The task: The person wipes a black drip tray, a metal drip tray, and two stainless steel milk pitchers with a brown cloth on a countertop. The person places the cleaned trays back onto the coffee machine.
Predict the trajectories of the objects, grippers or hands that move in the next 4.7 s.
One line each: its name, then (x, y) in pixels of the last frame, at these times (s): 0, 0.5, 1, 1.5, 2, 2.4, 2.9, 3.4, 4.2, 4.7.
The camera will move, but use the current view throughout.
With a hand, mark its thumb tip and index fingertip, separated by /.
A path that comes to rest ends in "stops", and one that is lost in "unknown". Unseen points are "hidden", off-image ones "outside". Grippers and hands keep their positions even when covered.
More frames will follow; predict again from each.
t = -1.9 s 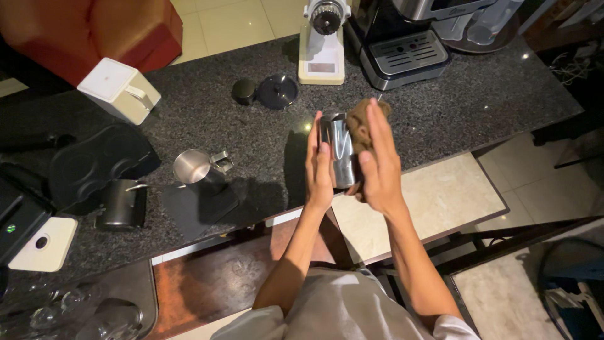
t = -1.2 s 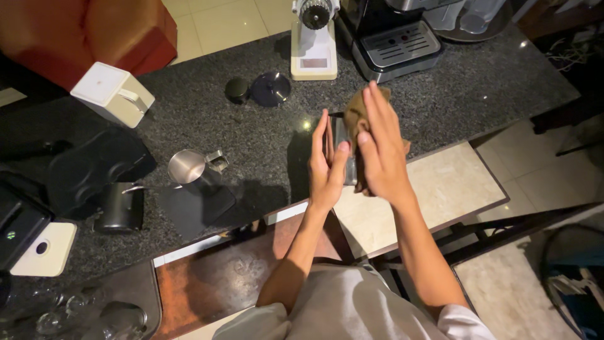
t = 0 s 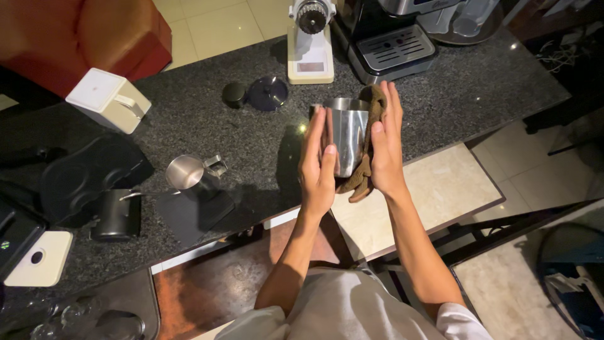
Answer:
large stainless steel milk pitcher: (346, 138) (341, 139) (324, 127) (340, 135) (324, 124) (328, 135) (315, 126) (323, 132) (323, 134) (318, 133)
brown cloth: (371, 140) (369, 140) (347, 149) (367, 131) (348, 152) (353, 122) (340, 153) (343, 125) (349, 128) (346, 140)
left hand: (332, 148)/(319, 111) (336, 150)/(308, 119) (324, 136)/(286, 112) (328, 149)/(293, 119) (308, 134)/(281, 115) (327, 143)/(290, 118) (286, 136)/(277, 117) (288, 152)/(290, 107) (320, 138)/(300, 106) (308, 134)/(287, 109)
right hand: (377, 122)/(384, 84) (377, 120)/(377, 90) (352, 157)/(359, 123) (373, 114)/(374, 80) (339, 170)/(337, 144) (349, 128)/(343, 98) (330, 169)/(323, 145) (343, 121)/(349, 90) (339, 133)/(335, 110) (329, 157)/(322, 133)

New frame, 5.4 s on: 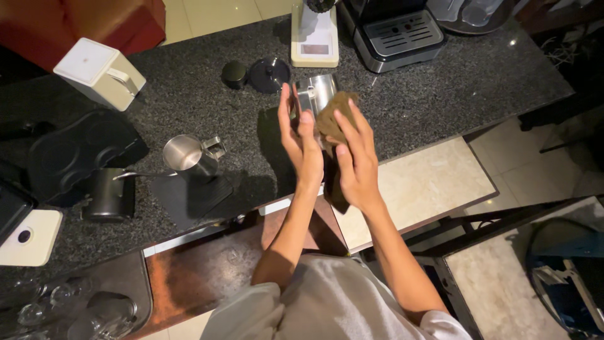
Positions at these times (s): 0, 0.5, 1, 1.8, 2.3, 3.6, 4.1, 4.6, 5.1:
large stainless steel milk pitcher: (318, 109) (334, 126) (325, 121) (331, 126) (344, 138) (390, 124) (392, 116) (414, 124) (407, 103)
brown cloth: (338, 130) (354, 117) (347, 137) (358, 141) (374, 145) (425, 137) (429, 143) (457, 119) (430, 133)
left hand: (305, 113)/(286, 88) (321, 128)/(308, 94) (303, 125)/(297, 95) (295, 132)/(299, 97) (301, 146)/(311, 107) (343, 127)/(358, 99) (345, 123)/(364, 90) (368, 134)/(383, 102) (361, 103)/(350, 81)
right hand: (340, 144)/(338, 114) (362, 105)/(361, 70) (355, 137)/(358, 104) (366, 131)/(369, 95) (382, 136)/(379, 103) (440, 111)/(431, 80) (445, 127)/(428, 99) (475, 99)/(458, 71) (444, 116)/(436, 88)

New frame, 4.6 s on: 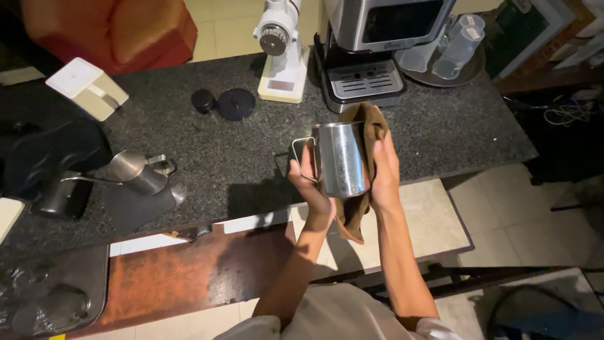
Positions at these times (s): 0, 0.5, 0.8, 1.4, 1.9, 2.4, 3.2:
large stainless steel milk pitcher: (341, 160) (324, 139) (316, 138) (310, 141) (312, 143) (311, 140) (296, 139)
brown cloth: (368, 159) (346, 169) (335, 168) (326, 156) (334, 142) (331, 156) (319, 157)
left hand: (291, 164)/(316, 136) (276, 135)/(276, 114) (275, 134)/(279, 116) (316, 150)/(281, 118) (313, 145)/(287, 120) (308, 142)/(285, 117) (282, 141)/(273, 118)
right hand: (378, 141)/(375, 114) (354, 155)/(358, 128) (342, 155)/(355, 126) (329, 156)/(346, 126) (335, 137)/(352, 104) (337, 144)/(345, 115) (322, 140)/(326, 111)

